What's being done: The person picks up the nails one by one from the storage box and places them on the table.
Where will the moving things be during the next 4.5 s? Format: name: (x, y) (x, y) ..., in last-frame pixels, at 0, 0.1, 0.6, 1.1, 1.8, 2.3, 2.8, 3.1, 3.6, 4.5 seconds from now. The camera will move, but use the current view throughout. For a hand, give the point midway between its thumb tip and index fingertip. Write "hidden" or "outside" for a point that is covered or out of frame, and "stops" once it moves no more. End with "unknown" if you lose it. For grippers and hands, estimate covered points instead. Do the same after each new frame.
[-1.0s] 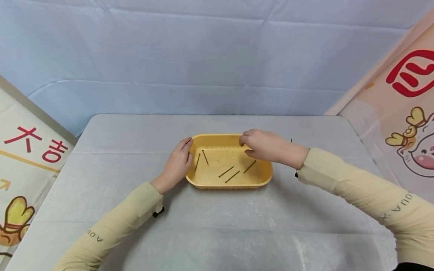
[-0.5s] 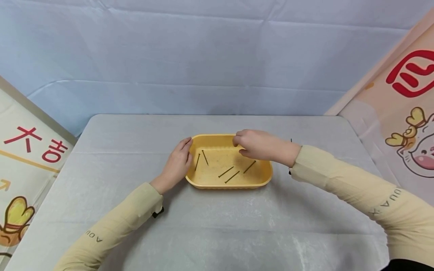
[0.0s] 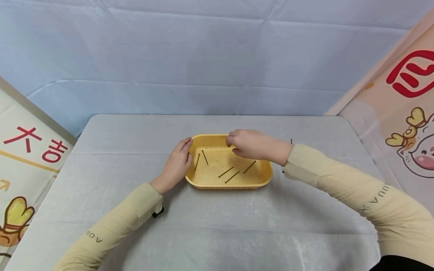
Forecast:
right hand: (237, 149) (236, 149) (229, 148) (224, 148) (216, 151) (212, 151) (212, 152) (213, 155) stops

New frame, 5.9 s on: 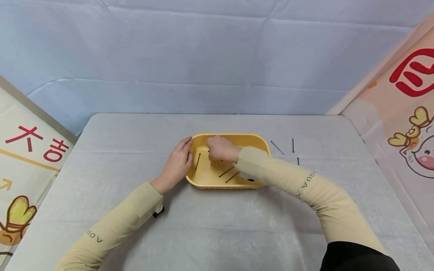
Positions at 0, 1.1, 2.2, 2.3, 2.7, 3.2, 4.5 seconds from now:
long dark nail: (211, 153) (218, 150) (229, 147) (230, 146) (236, 145) (245, 143) (273, 147)
right hand: (218, 154) (228, 152) (238, 151) (238, 150) (245, 147) (252, 146) (280, 150)

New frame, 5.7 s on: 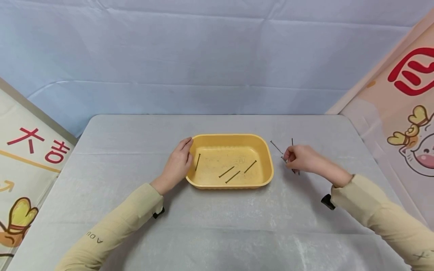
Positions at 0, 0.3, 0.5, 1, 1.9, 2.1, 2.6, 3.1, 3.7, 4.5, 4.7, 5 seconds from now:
long dark nail: (285, 160) (285, 165) (285, 168) (284, 174) (284, 177) (284, 177) (284, 177) (284, 177) hidden hidden hidden hidden
right hand: (291, 163) (291, 168) (291, 171) (289, 176) (288, 176) (289, 172) (284, 160) (280, 151) (270, 150) stops

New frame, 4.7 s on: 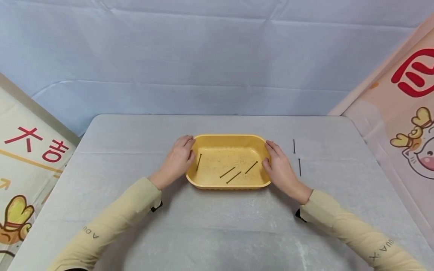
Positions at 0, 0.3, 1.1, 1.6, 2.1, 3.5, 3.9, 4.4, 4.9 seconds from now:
left hand: (199, 145) (202, 143) (209, 149) (210, 152) (210, 151) (211, 147) (211, 151) (211, 154) (211, 157)

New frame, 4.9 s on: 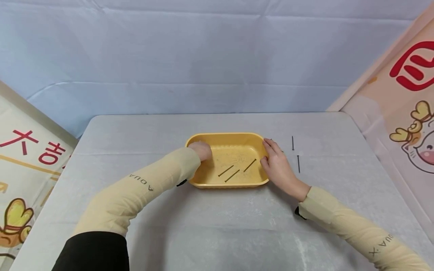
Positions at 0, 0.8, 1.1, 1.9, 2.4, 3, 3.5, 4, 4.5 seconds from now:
long dark nail: hidden hidden hidden (202, 152) (199, 144) (197, 133) (189, 132) (180, 135) (172, 140)
left hand: (210, 157) (207, 154) (207, 154) (210, 150) (206, 144) (204, 134) (196, 131) (186, 134) (178, 139)

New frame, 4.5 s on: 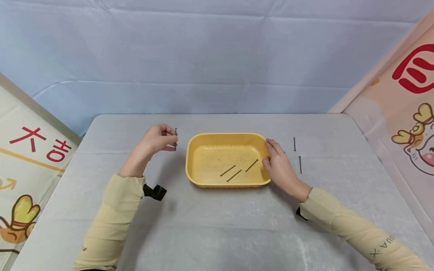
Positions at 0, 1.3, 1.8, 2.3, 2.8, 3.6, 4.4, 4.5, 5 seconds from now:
long dark nail: (176, 139) (168, 149) (170, 151) (171, 154) stops
left hand: (181, 138) (175, 147) (176, 149) (176, 154) (176, 155) (174, 156) (186, 144) (187, 143) (198, 140)

